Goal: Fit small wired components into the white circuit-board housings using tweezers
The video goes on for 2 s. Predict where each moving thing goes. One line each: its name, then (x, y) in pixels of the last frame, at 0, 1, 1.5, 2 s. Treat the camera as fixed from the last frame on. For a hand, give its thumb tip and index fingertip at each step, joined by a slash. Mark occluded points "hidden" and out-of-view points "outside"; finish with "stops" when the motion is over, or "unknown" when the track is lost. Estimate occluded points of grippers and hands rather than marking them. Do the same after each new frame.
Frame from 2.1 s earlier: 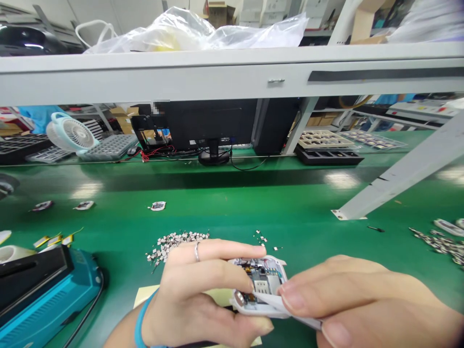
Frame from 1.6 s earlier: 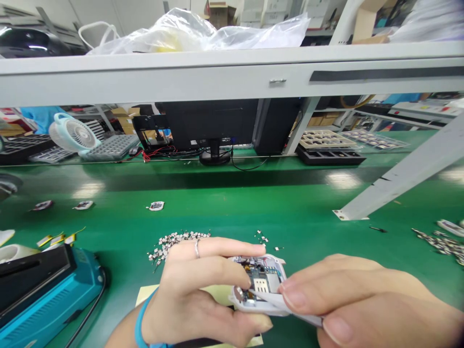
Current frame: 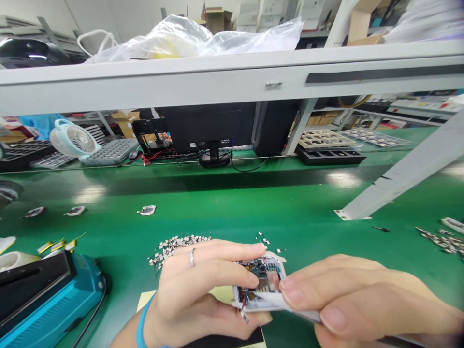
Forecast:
white circuit-board housing: (260, 281) (204, 201) (187, 206) (184, 209)
metal tweezers with yellow end: (299, 309) hidden hidden (380, 216)
left hand: (273, 314)/(256, 286) (208, 206)/(203, 204) (195, 206)/(194, 195) (171, 265)/(161, 230)

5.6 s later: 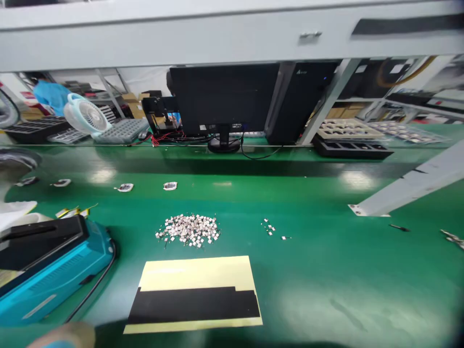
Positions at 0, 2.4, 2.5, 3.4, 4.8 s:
metal tweezers with yellow end: hidden outside outside (289, 236) hidden

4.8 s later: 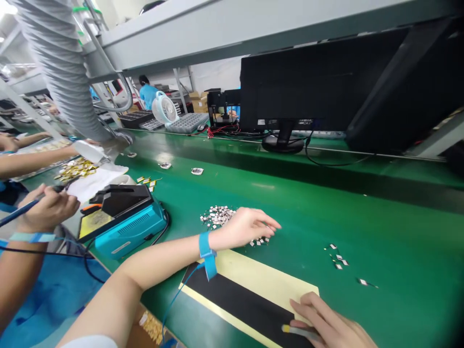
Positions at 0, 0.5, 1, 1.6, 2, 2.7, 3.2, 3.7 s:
metal tweezers with yellow end: hidden hidden (301, 332) (292, 336) (346, 296) (335, 299) (343, 294) (338, 296)
small white wired component: hidden (297, 267) (294, 278) (298, 277) (303, 284) (298, 282) (300, 286) (303, 282)
left hand: (274, 235)/(280, 231) (298, 286)/(306, 278) (298, 283)/(303, 278) (297, 279)/(303, 278) (300, 287)/(303, 286) (293, 285)/(298, 280) (292, 289)/(294, 284) (289, 287)/(306, 289)

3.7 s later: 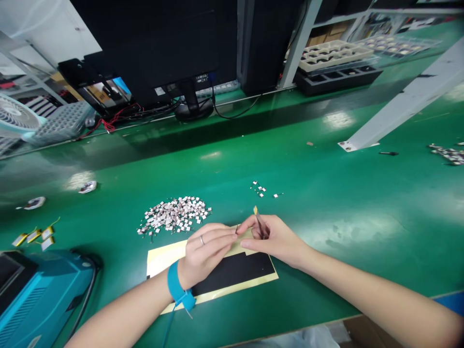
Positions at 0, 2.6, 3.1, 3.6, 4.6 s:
metal tweezers with yellow end: (260, 224) hidden (279, 247) (267, 243) (254, 266)
small white wired component: hidden hidden hidden (219, 209) (242, 215)

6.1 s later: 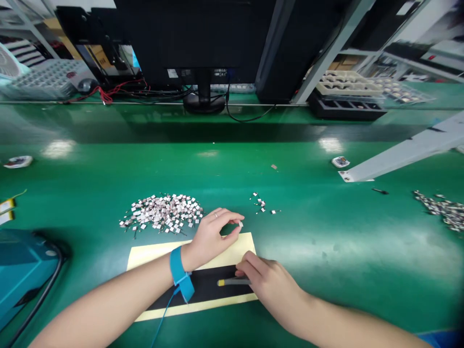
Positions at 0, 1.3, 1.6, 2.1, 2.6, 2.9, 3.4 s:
metal tweezers with yellow end: (239, 281) (269, 231) (272, 229) (284, 217) (239, 282) (237, 288) (244, 272)
small white wired component: (241, 224) (247, 237) (248, 236) hidden hidden hidden hidden
small white wired component: hidden hidden hidden hidden (214, 207) (245, 236) (243, 229)
left hand: (238, 225)/(244, 221) (245, 242)/(251, 233) (246, 240)/(249, 231) (211, 209)/(209, 207) (213, 210)/(213, 213) (249, 235)/(246, 235) (248, 233)/(238, 229)
right hand: (251, 271)/(241, 275) (247, 242)/(252, 245) (250, 239)/(258, 238) (262, 226)/(264, 222) (242, 284)/(231, 268) (247, 274)/(236, 274) (247, 270)/(240, 271)

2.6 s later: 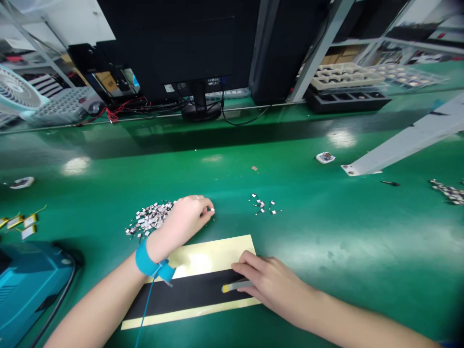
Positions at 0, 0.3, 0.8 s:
metal tweezers with yellow end: (242, 284) (240, 291) (246, 275)
small white wired component: (212, 211) (243, 237) (241, 230)
left hand: (212, 214)/(213, 216) (246, 236)/(244, 236) (245, 234)/(236, 231)
right hand: (245, 287)/(233, 270) (250, 276)/(239, 277) (250, 272)/(242, 273)

